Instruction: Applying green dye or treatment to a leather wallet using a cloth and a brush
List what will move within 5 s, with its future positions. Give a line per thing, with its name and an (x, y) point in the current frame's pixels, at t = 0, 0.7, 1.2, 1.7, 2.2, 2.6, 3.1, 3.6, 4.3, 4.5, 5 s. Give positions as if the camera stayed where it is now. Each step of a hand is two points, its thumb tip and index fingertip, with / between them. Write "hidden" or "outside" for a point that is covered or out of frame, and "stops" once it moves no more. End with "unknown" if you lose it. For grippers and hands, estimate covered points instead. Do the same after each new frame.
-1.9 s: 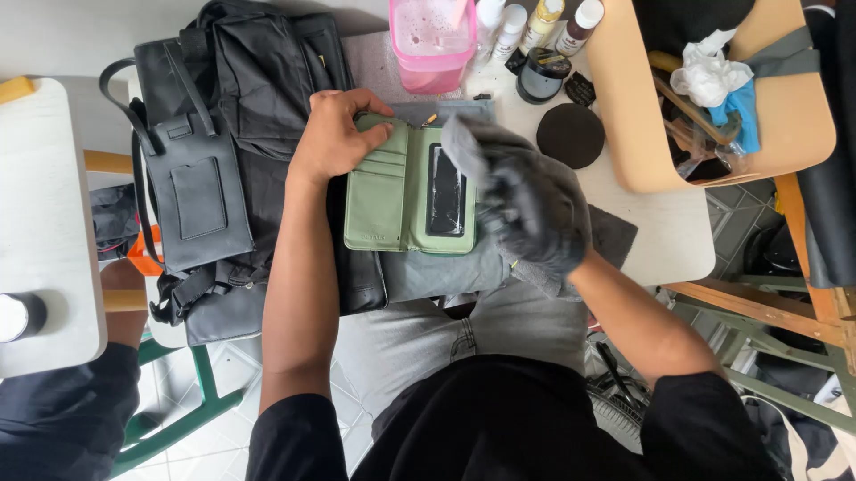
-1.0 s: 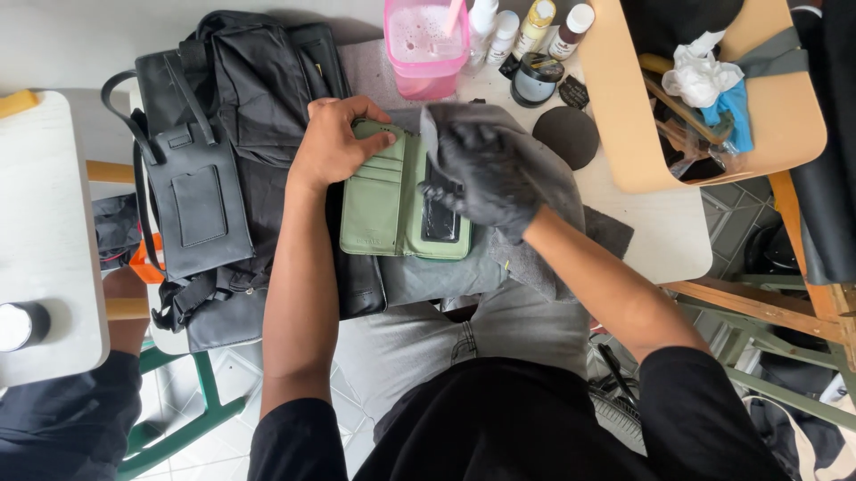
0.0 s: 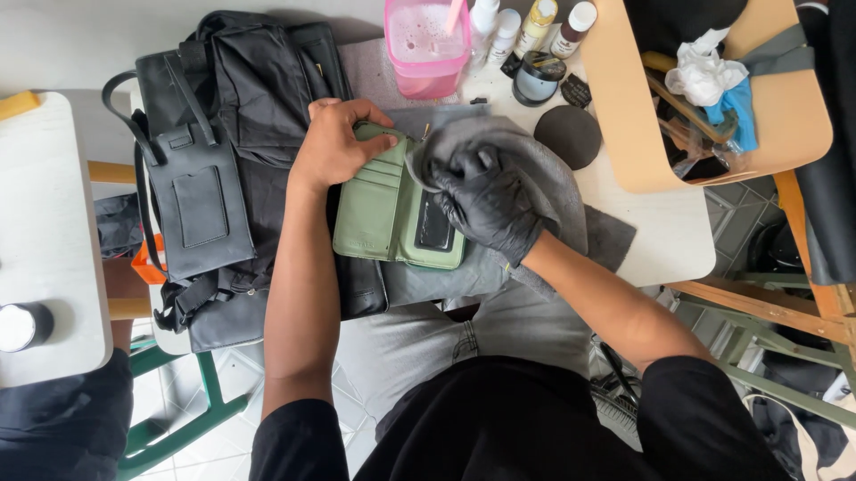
grey cloth: (515, 174) (512, 178) (506, 193) (511, 194) (511, 198) (512, 197) (519, 215) (524, 208) (543, 185) (521, 201) (527, 183)
right hand: (434, 193)/(434, 170) (437, 206)/(439, 175) (442, 247)/(441, 221) (457, 222)/(456, 216) (455, 245)/(454, 238) (459, 222)/(451, 217) (456, 178)/(465, 174) (455, 182)/(451, 160) (565, 131)/(571, 114) (466, 206)/(452, 175) (498, 156)/(513, 137)

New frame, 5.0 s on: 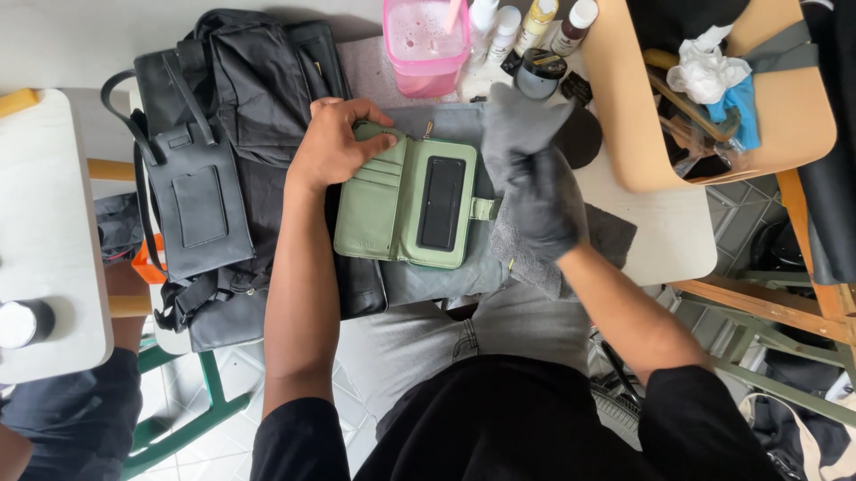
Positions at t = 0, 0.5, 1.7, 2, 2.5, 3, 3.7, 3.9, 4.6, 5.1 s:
green leather wallet: (405, 198) (399, 197) (408, 186) (410, 170) (412, 131) (440, 158) (432, 131) (418, 117) (383, 128) (351, 122)
grey cloth: (528, 180) (490, 229) (570, 192) stops
left hand: (388, 142)/(388, 128) (389, 144)/(389, 131) (386, 143)/(375, 118) (365, 121)/(358, 90) (442, 198)/(422, 70) (459, 214)/(462, 89) (470, 183)/(419, 83) (450, 155)/(398, 74) (396, 132)/(382, 83) (291, 80)/(345, 71)
right hand: (498, 153)/(514, 135) (461, 271)/(433, 240) (499, 186)/(505, 143) (478, 175)/(477, 154) (442, 206)/(440, 153) (461, 138)/(472, 108) (459, 150)/(462, 141) (448, 166)/(447, 153) (419, 183)/(419, 177) (418, 209)/(413, 198)

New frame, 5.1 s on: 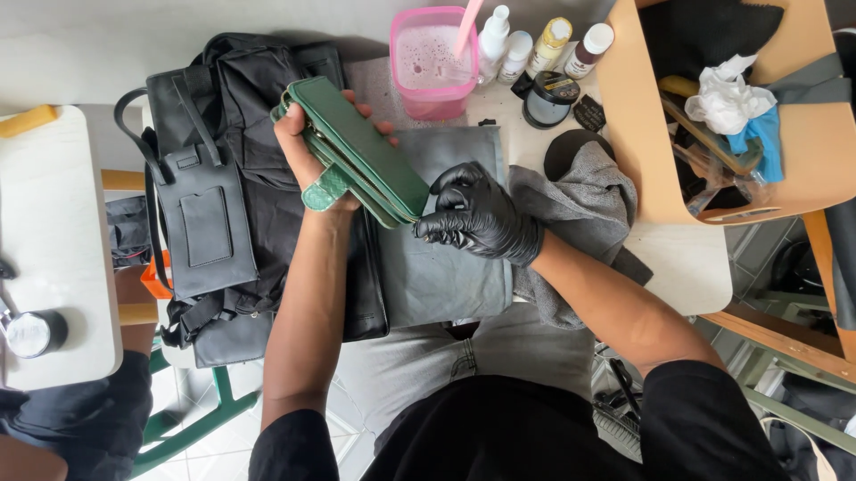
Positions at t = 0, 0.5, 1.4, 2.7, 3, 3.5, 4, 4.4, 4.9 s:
green leather wallet: (356, 151) (402, 179) (420, 194) (420, 191) (422, 191) (429, 195) (427, 198) (436, 195) (444, 231)
left hand: (297, 110)/(351, 99) (402, 144)/(418, 135) (399, 207)/(417, 116) (416, 198)/(414, 126) (415, 197)/(398, 132) (423, 203)/(394, 150) (428, 214)/(398, 164) (432, 217)/(394, 159) (426, 208)/(430, 192)
right hand: (422, 237)/(417, 227) (437, 226)/(465, 175) (439, 235)/(471, 190) (456, 213)/(433, 183) (449, 207)/(443, 177) (459, 198)/(448, 167) (469, 205)/(477, 197) (479, 185)/(485, 177) (529, 194)/(533, 188)

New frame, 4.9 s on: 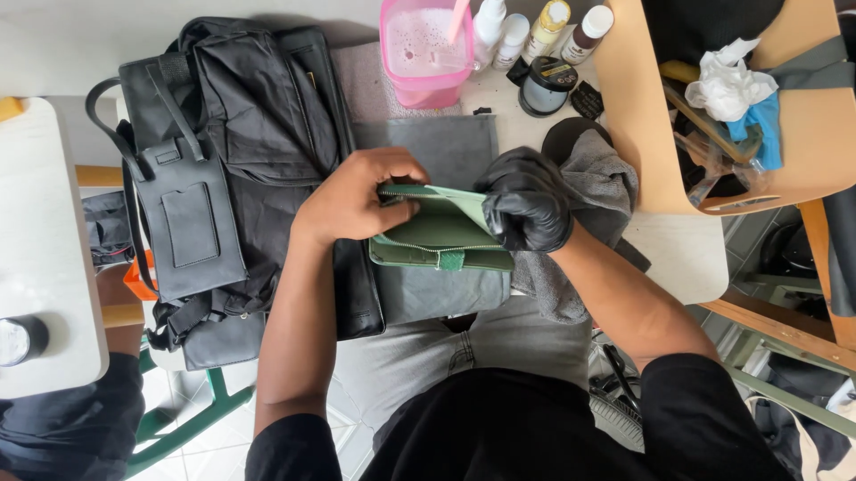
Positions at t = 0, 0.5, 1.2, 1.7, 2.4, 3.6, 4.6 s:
green leather wallet: (439, 228) (443, 236) (439, 246) (405, 196) stops
small clear-handled brush: (451, 63) (451, 63) hidden hidden (482, 62) (458, 210) (466, 199)
left hand: (420, 206)/(424, 189) (442, 240)/(436, 186) (469, 248)/(500, 177) (403, 168)/(395, 149) (399, 157)/(392, 136) (410, 161)/(399, 135) (411, 160)/(404, 129)
right hand: (525, 188)/(528, 182) (540, 189)/(542, 183) (505, 105)/(509, 94) (438, 54)/(457, 39) (515, 80)/(504, 82) (480, 210)/(478, 198) (486, 204)/(478, 191)

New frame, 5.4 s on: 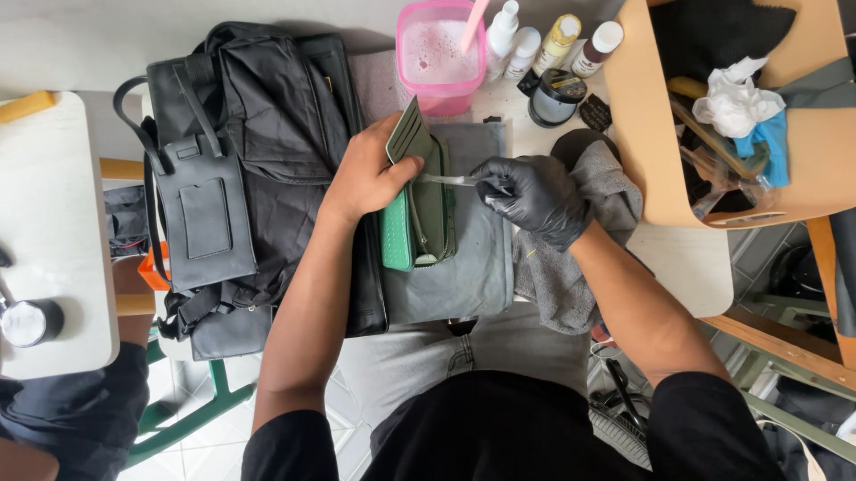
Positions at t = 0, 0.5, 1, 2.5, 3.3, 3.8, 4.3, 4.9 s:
small clear-handled brush: (455, 180) (448, 192) (443, 206) (466, 227) (454, 205) (444, 203) (452, 182) (458, 210)
right hand: (479, 192)/(476, 180) (471, 212)/(464, 190) (462, 222)/(444, 193) (496, 223)/(484, 207) (473, 218)/(469, 205) (458, 211)/(463, 208) (475, 189)/(473, 179) (485, 212)/(477, 197)

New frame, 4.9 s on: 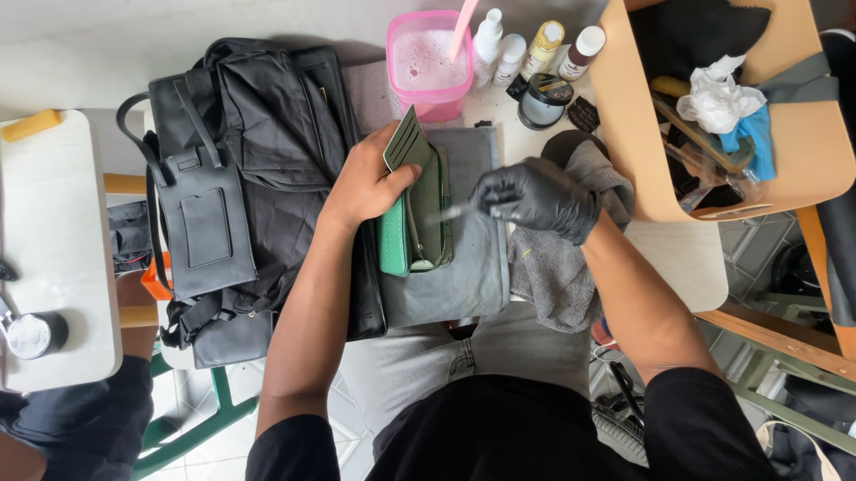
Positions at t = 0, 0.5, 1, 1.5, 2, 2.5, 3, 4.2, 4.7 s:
small clear-handled brush: (455, 211) (464, 172) (464, 180) (461, 188) (450, 186) (441, 200) (450, 198) (448, 203) (451, 212)
right hand: (481, 213)/(473, 197) (491, 175)/(490, 168) (488, 185)/(486, 184) (483, 203)/(474, 191) (478, 198)/(470, 185) (463, 217)/(454, 197) (474, 207)/(464, 194) (474, 202)/(471, 197) (476, 209)/(477, 205)

